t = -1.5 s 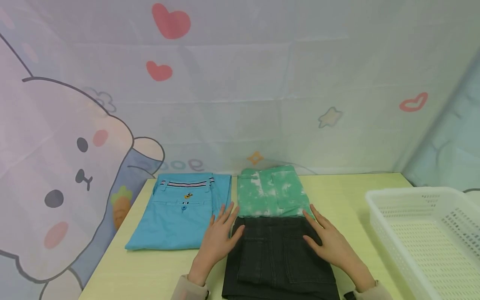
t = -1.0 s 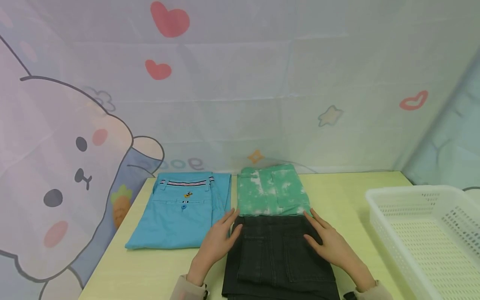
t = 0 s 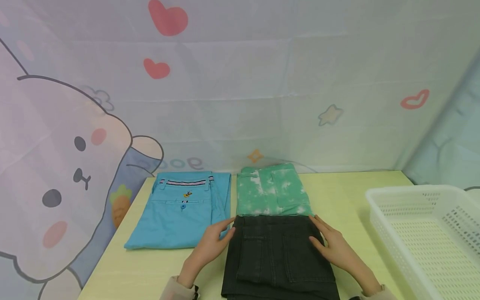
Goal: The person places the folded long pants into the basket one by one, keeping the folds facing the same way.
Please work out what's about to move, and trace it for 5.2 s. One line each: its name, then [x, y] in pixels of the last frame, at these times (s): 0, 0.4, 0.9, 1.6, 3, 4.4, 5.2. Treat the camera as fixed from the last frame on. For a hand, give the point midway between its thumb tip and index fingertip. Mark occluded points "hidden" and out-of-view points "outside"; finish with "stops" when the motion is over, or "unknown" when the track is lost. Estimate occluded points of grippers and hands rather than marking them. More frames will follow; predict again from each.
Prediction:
left hand: [235, 219] [233, 220] [233, 223] [231, 231] [233, 236] [230, 237] [234, 236]
right hand: [303, 222] [304, 223] [306, 227] [310, 231] [318, 235] [317, 241] [316, 240]

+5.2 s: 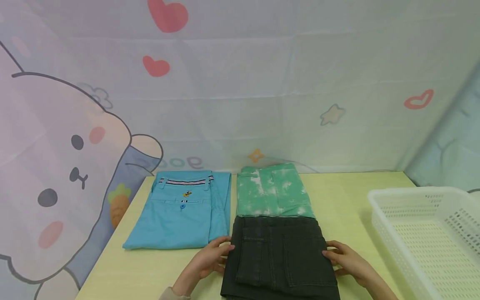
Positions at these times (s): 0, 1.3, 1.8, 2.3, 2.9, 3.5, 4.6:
folded black jeans: [279, 257] [278, 258] [278, 259] [277, 255] [275, 253] [274, 251] [272, 247]
left hand: [233, 237] [233, 237] [234, 237] [234, 236] [233, 229] [232, 223] [244, 203]
right hand: [316, 242] [314, 247] [312, 244] [313, 242] [314, 240] [315, 244] [311, 259]

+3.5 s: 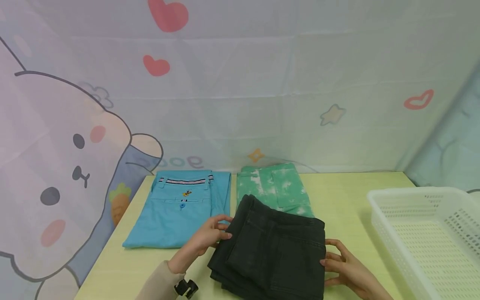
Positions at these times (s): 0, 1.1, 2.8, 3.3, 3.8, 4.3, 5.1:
left hand: [232, 222] [244, 202] [263, 198] [261, 198] [256, 198] [251, 205] [230, 231]
right hand: [314, 243] [310, 258] [308, 273] [313, 270] [311, 265] [311, 261] [307, 259]

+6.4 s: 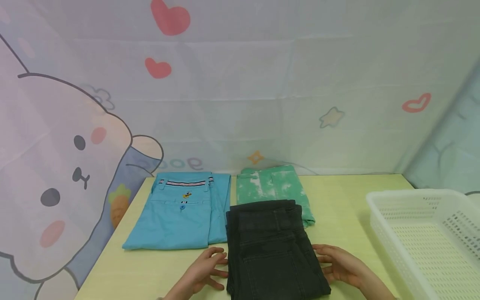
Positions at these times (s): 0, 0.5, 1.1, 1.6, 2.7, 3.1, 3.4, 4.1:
left hand: [224, 246] [232, 251] [234, 248] [235, 247] [236, 244] [238, 246] [239, 248] [239, 250]

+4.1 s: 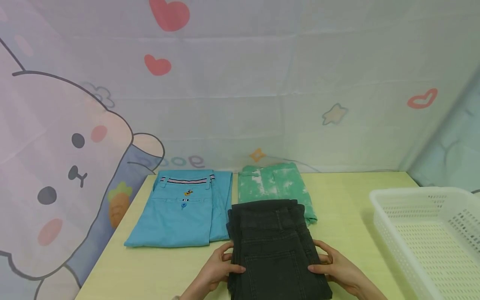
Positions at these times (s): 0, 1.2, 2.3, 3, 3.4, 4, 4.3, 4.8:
folded black jeans: [275, 250] [278, 251] [283, 247] [288, 244] [293, 243] [301, 241] [306, 241] [314, 244]
left hand: [240, 249] [242, 248] [248, 241] [250, 239] [255, 238] [263, 236] [266, 235] [271, 235]
right hand: [303, 245] [305, 245] [312, 244] [315, 244] [322, 243] [331, 241] [335, 241] [342, 244]

